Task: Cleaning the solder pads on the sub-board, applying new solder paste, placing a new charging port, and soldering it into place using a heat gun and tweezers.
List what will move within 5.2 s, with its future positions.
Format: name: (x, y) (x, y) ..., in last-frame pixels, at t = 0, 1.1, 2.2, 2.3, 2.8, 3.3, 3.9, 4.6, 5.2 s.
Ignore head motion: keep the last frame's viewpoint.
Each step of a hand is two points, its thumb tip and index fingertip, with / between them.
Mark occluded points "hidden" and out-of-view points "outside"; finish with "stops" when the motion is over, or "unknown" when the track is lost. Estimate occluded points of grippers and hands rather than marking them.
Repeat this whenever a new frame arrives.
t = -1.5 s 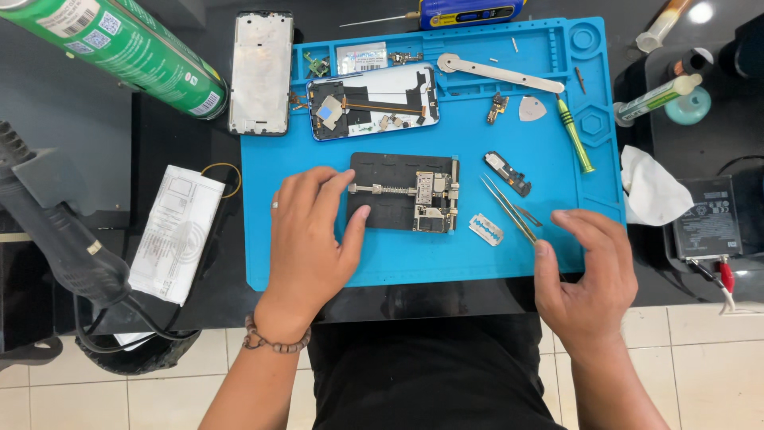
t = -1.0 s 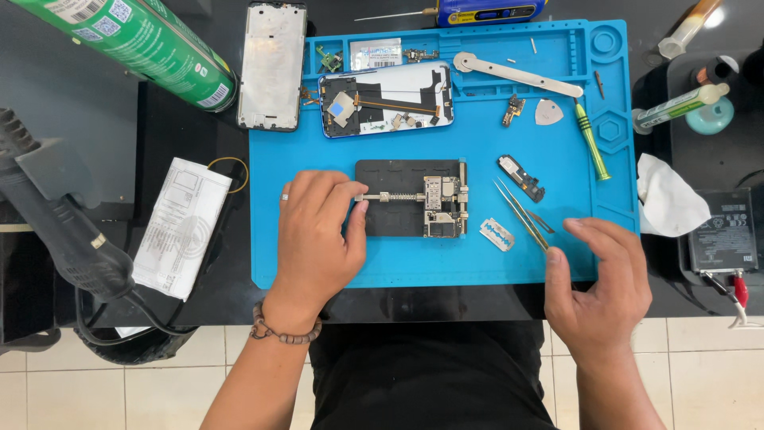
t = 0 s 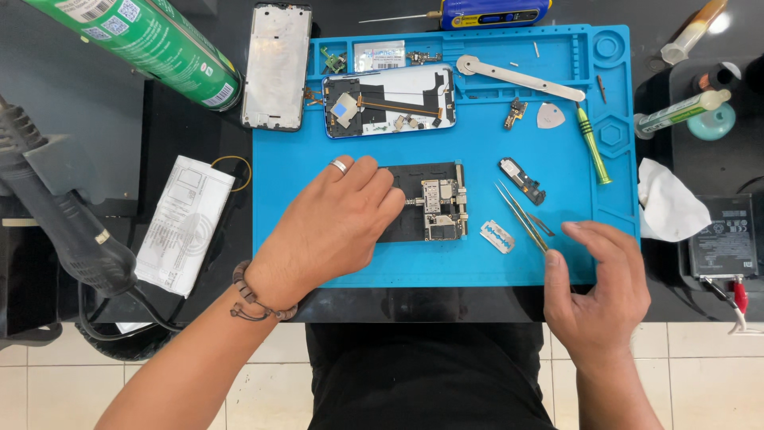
phone motherboard: (442, 209) (442, 209) (442, 209) (442, 209) (442, 211) (369, 159) (303, 166) (295, 171) (285, 177)
left hand: (366, 205)/(369, 227) (371, 215)/(360, 211) (399, 228)/(402, 167) (409, 245)/(413, 172) (434, 251)/(440, 175) (378, 200)/(358, 123) (321, 194)/(279, 135) (357, 215)/(336, 161) (366, 218)/(362, 209)

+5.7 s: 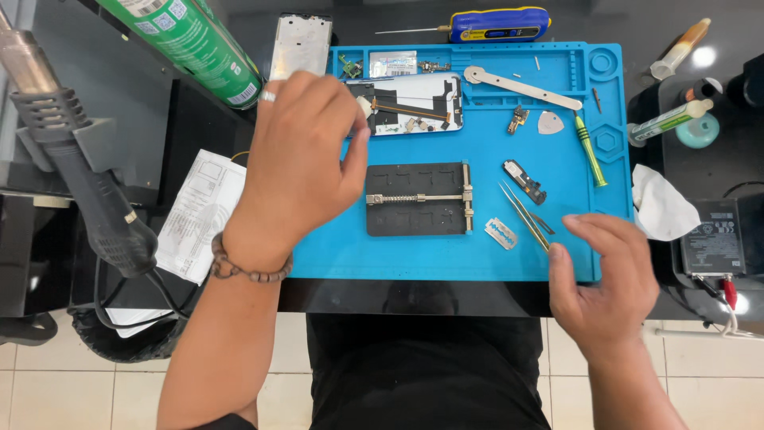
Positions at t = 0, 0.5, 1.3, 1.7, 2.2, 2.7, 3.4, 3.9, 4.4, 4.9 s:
small charging sub-board: (517, 119) (517, 119) (519, 115) (515, 118) (520, 124) (497, 114) stops
left hand: (360, 137)/(354, 139) (367, 102)/(364, 106) (380, 115)/(374, 112) (386, 119)/(378, 116) (386, 116)/(378, 116) (359, 104)/(359, 101) (338, 90)/(290, 26) (331, 104)/(293, 38) (302, 67)/(292, 80) (244, 35)/(245, 50)
right hand: (564, 245)/(573, 229) (502, 75)/(506, 56) (522, 126)/(524, 109) (528, 131)/(519, 114) (530, 135)/(530, 118) (512, 131)/(512, 116) (504, 119)/(513, 117) (503, 111)/(514, 107) (507, 91)/(518, 94) (510, 85)/(522, 92)

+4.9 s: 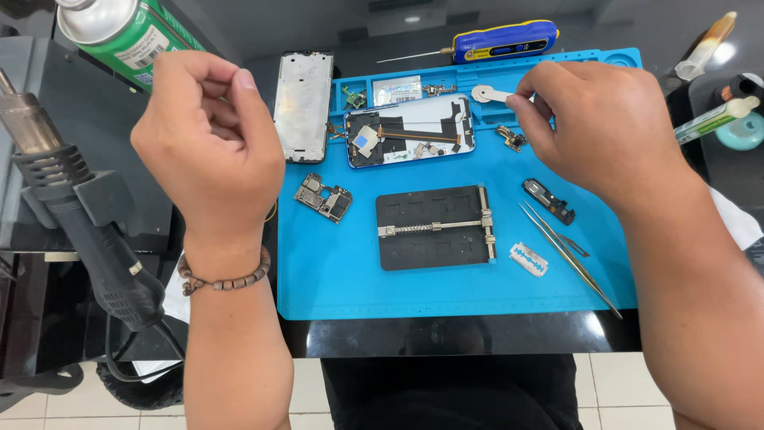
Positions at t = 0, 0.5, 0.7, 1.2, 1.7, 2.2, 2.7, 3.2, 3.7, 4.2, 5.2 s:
left hand: (240, 81)/(241, 95) (304, 106)/(284, 130) (324, 111)/(311, 134) (346, 287)/(348, 267) (348, 301)/(344, 293) (265, 281)/(225, 255) (264, 274)/(237, 251) (277, 274)/(241, 250) (362, 238)/(348, 194) (386, 176)/(398, 109) (356, 277)/(347, 242)
right hand: (521, 104)/(535, 110) (519, 99)/(540, 113) (485, 123)/(526, 144) (569, 350)/(578, 343) (605, 296)/(616, 290) (601, 288)/(614, 282) (607, 286)/(622, 282) (607, 288)/(612, 287) (606, 289)/(609, 292) (612, 291)/(614, 295) (601, 292)/(616, 280)

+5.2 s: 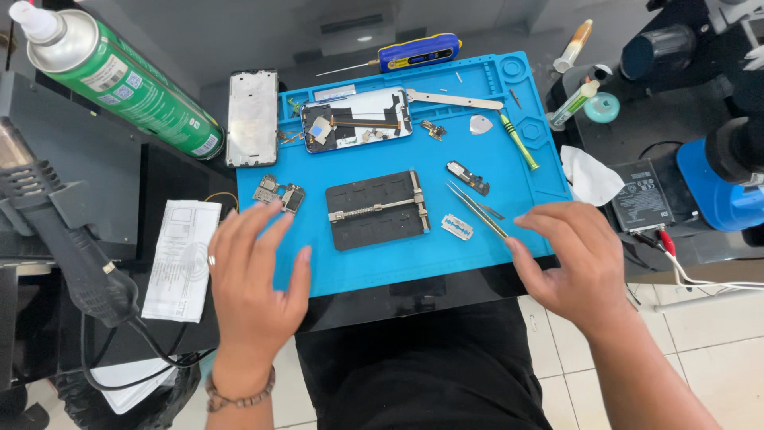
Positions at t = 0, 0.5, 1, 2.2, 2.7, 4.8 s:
black PCB holder clamp: (377, 210) (377, 210) (360, 214) (388, 185) (425, 182) hidden
left hand: (307, 252)/(296, 223) (295, 289)/(285, 269) (299, 286)/(287, 267) (289, 290)/(282, 273) (286, 290)/(281, 279) unknown
right hand: (508, 242)/(518, 231) (422, 238)/(407, 186) (355, 244)/(352, 215) (382, 190)/(386, 176) (436, 186)/(451, 181) outside

